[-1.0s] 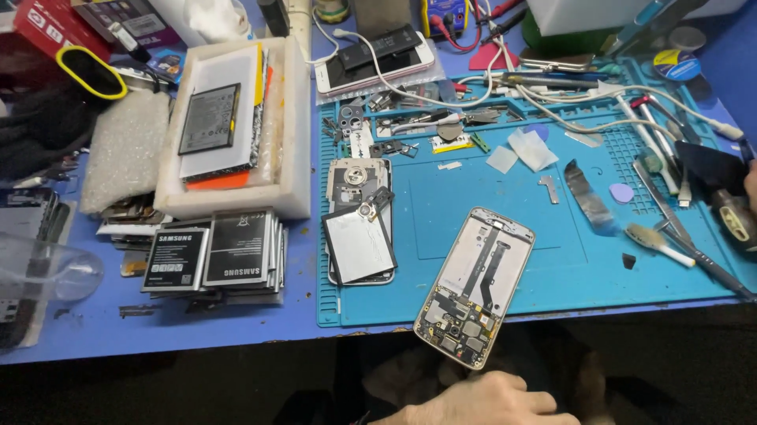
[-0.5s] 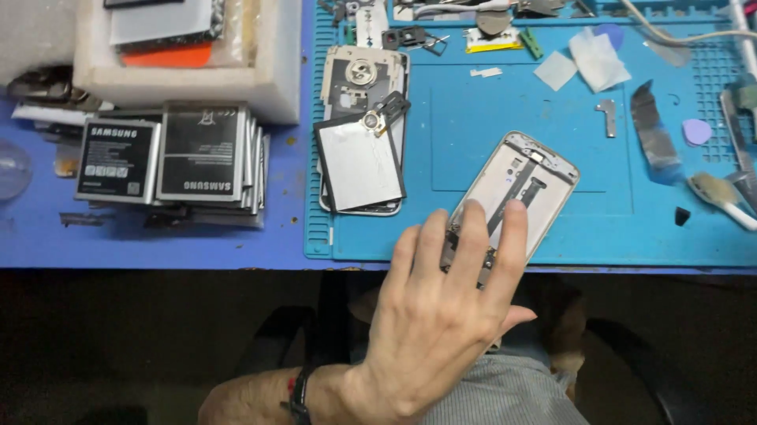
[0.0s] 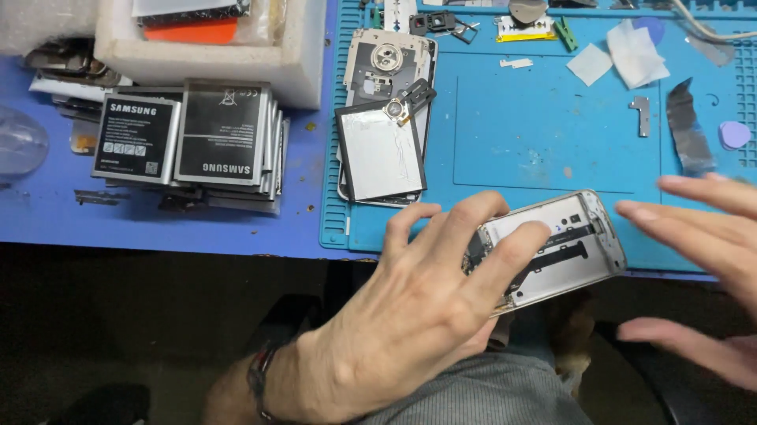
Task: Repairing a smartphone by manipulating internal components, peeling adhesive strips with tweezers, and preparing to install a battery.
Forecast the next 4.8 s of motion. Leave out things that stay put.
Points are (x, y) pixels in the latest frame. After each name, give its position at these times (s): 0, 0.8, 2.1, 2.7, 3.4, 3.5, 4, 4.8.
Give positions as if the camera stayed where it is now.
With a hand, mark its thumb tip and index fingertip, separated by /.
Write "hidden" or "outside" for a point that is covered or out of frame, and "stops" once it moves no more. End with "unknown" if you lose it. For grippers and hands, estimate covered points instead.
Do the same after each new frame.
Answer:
opened smartphone with exposed circuit board: (535, 251) (554, 225) (543, 215) (553, 215) stops
small black camera lens bracket: (408, 102) (408, 102) (408, 102) (412, 85) (415, 65) (421, 53) stops
left hand: (475, 305)/(537, 229) (485, 241)/(551, 192) (438, 191)/(425, 120) (390, 103)/(416, 96) (390, 72)/(385, 77) (405, 79)/(388, 83) (414, 214)/(407, 65) (411, 197)/(404, 46)
right hand: (629, 335)/(630, 205) (564, 273)/(581, 181) (622, 222)/(641, 185) (622, 216)/(638, 183) (622, 215)/(634, 182) (618, 216)/(629, 182) stops

